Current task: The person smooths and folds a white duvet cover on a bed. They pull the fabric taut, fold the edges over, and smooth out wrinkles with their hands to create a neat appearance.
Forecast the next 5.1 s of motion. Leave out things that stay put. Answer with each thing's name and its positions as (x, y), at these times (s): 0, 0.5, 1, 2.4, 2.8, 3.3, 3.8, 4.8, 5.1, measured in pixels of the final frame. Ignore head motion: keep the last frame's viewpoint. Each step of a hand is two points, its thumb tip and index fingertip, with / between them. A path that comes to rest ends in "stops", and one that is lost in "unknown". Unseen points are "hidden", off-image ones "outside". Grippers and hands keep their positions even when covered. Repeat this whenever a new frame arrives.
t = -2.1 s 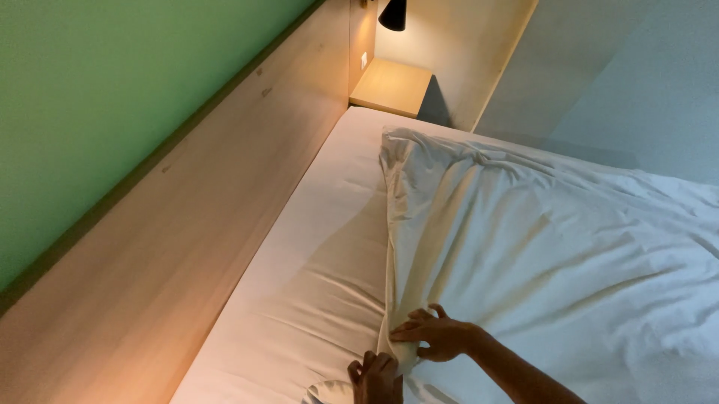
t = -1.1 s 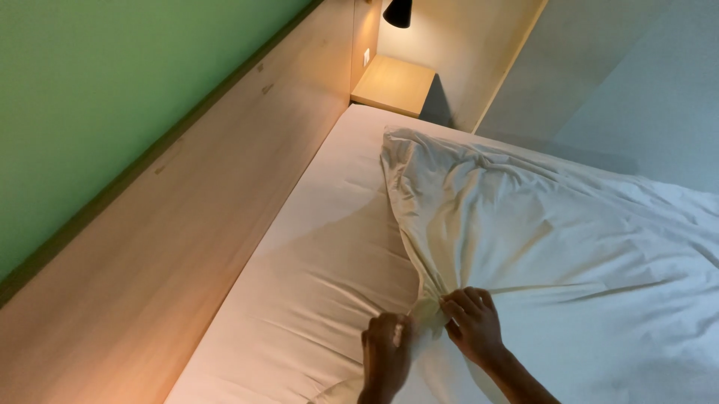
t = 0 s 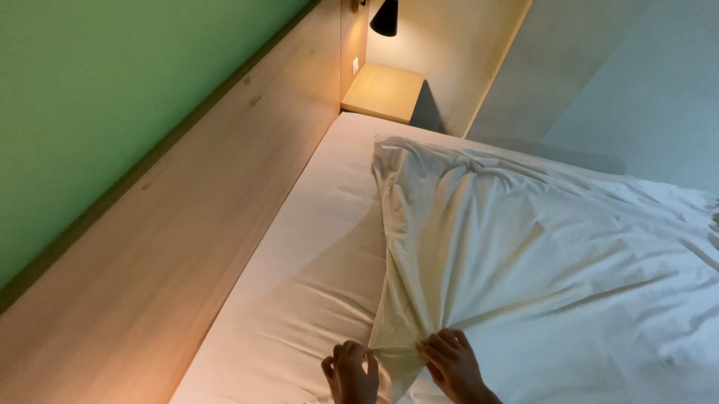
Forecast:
white duvet cover: (545, 275) (547, 277) (547, 281) (528, 261) (534, 260) (540, 271) (543, 266) stops
left hand: (372, 358)/(368, 352) (400, 371)/(396, 362) (397, 386)/(396, 378) (389, 376)/(389, 368) (391, 358)/(388, 353) (386, 328)/(366, 307) (388, 358)/(383, 339) (399, 368)/(391, 352) (400, 367)/(393, 354)
right hand: (423, 358)/(419, 345) (418, 360)/(413, 347) (418, 371)/(394, 353) (417, 347)/(409, 343) (405, 310)/(399, 304) (389, 319)/(384, 310) (411, 336)/(408, 320) (412, 347)/(396, 328) (410, 354)/(398, 340)

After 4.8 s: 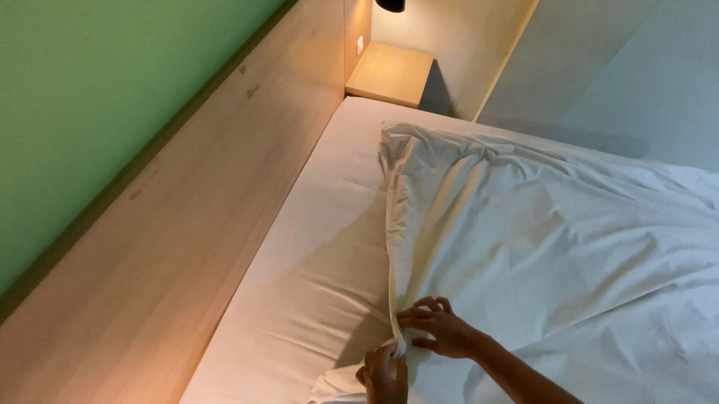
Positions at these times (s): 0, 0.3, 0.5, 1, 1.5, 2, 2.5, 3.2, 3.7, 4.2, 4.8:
white duvet cover: (553, 256) (553, 258) (554, 255) (563, 257) (593, 267) (582, 266) (557, 265) (542, 267) stops
left hand: (404, 361)/(395, 345) (404, 361)/(397, 347) (400, 357)/(395, 345) (429, 325)/(429, 317) (451, 304)/(464, 293) (392, 286)/(395, 285) (352, 284)/(359, 282) (395, 369)/(391, 354) (383, 390)/(378, 381) (388, 389)/(384, 382) (409, 366)/(402, 367)
right hand: (416, 342)/(399, 322) (414, 348)/(402, 334) (416, 340)/(410, 330) (466, 340)/(453, 322) (484, 368)/(473, 350) (444, 357)/(432, 341) (393, 352)/(384, 340) (405, 356)/(397, 342) (407, 354)/(390, 333) (417, 351)/(396, 341) (438, 324)/(430, 306)

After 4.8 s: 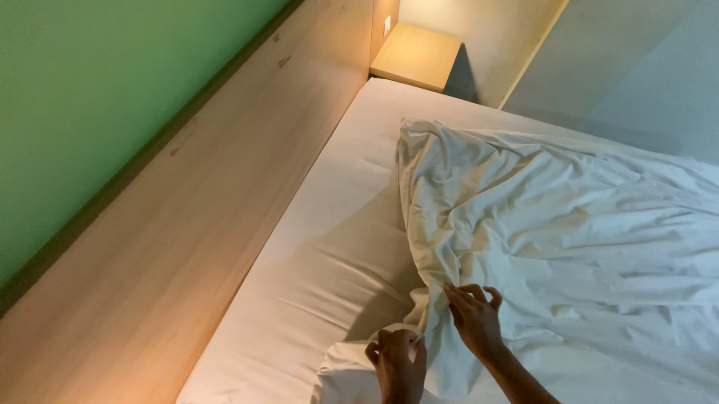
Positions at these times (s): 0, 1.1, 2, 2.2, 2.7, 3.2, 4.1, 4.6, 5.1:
white duvet cover: (559, 258) (576, 263) (576, 262) (575, 261) (571, 258) (570, 259) (565, 254) (552, 251) (547, 244)
left hand: (422, 341)/(415, 342) (428, 322)/(430, 320) (445, 320)/(446, 318) (443, 324)/(443, 321) (439, 318)/(436, 318) (406, 312)/(401, 314) (434, 338)/(430, 335) (437, 353)/(434, 347) (408, 330)/(403, 326)
right hand: (452, 305)/(445, 287) (465, 327)/(455, 306) (473, 326)/(463, 308) (472, 326)/(462, 308) (466, 325)/(456, 306) (457, 321)/(449, 301) (448, 321)/(439, 309) (455, 308)/(432, 306) (428, 265)/(419, 257)

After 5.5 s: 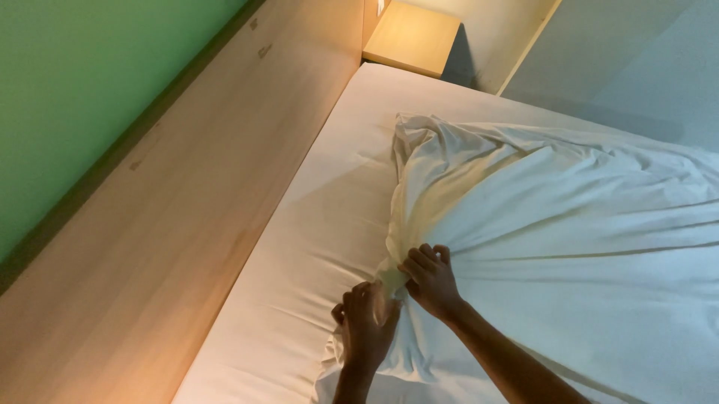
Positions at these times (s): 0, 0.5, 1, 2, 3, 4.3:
left hand: (393, 302)/(375, 283) (412, 342)/(411, 332) (429, 353)/(430, 346) (431, 305)/(428, 307) (418, 304)/(413, 307) (422, 334)/(418, 333)
right hand: (408, 281)/(402, 269) (440, 313)/(422, 303) (444, 309)/(433, 309) (440, 299)/(437, 287) (437, 295)/(438, 287) (439, 282)/(431, 280)

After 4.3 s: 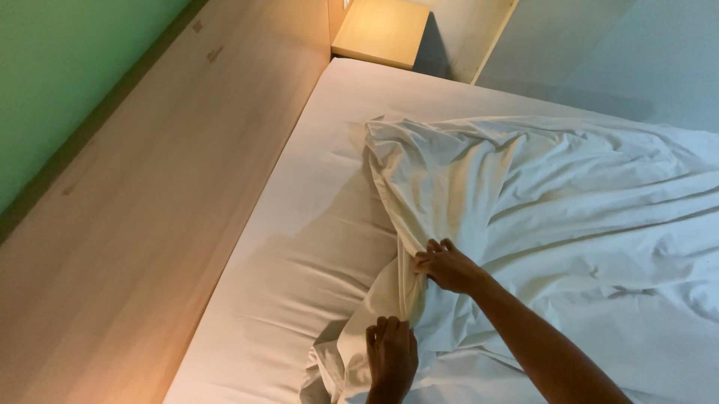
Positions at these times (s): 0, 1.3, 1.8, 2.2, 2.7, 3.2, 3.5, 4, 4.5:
white duvet cover: (532, 241) (562, 249) (566, 254) (571, 256) (575, 263) (576, 261) (580, 261) (588, 266) (598, 271)
left hand: (412, 334)/(408, 333) (442, 318)/(440, 306) (430, 307)/(425, 301) (430, 301)/(418, 295) (438, 312)/(434, 309) (448, 335)/(446, 332) (455, 345)/(453, 338) (466, 334)/(463, 332) (458, 307)/(473, 299)
right hand: (429, 277)/(420, 276) (451, 306)/(444, 290) (450, 300)/(452, 271) (459, 289)/(460, 284) (488, 329)/(488, 324) (468, 299)/(456, 302) (470, 311)/(453, 312) (486, 317)/(477, 303) (480, 345)/(469, 329)

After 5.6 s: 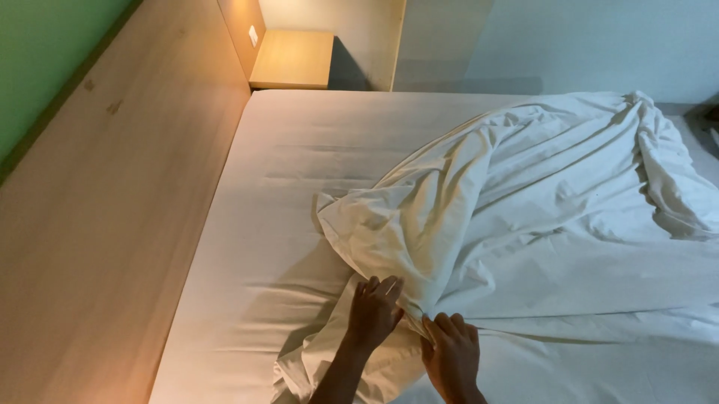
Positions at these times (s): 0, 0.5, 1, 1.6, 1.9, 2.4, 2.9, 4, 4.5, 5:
white duvet cover: (512, 241) (515, 253) (513, 248) (509, 247) (506, 246) (504, 246) (505, 246) (509, 248) (509, 259) (518, 264)
left hand: (403, 309)/(401, 279) (384, 304)/(391, 293) (410, 363)/(402, 331) (384, 334)/(381, 326) (388, 336)/(384, 329) (386, 340)/(365, 324) (385, 336)/(390, 317) (365, 330)/(378, 318) (385, 337)/(398, 324) (418, 339)/(422, 338)
right hand: (424, 336)/(425, 317) (438, 349)/(439, 330) (411, 336)/(414, 326) (410, 323)/(410, 298) (406, 320)/(404, 312) (418, 334)/(419, 328) (436, 347)/(437, 340) (412, 318)/(407, 296) (462, 362)/(460, 350) (449, 371)/(445, 359)

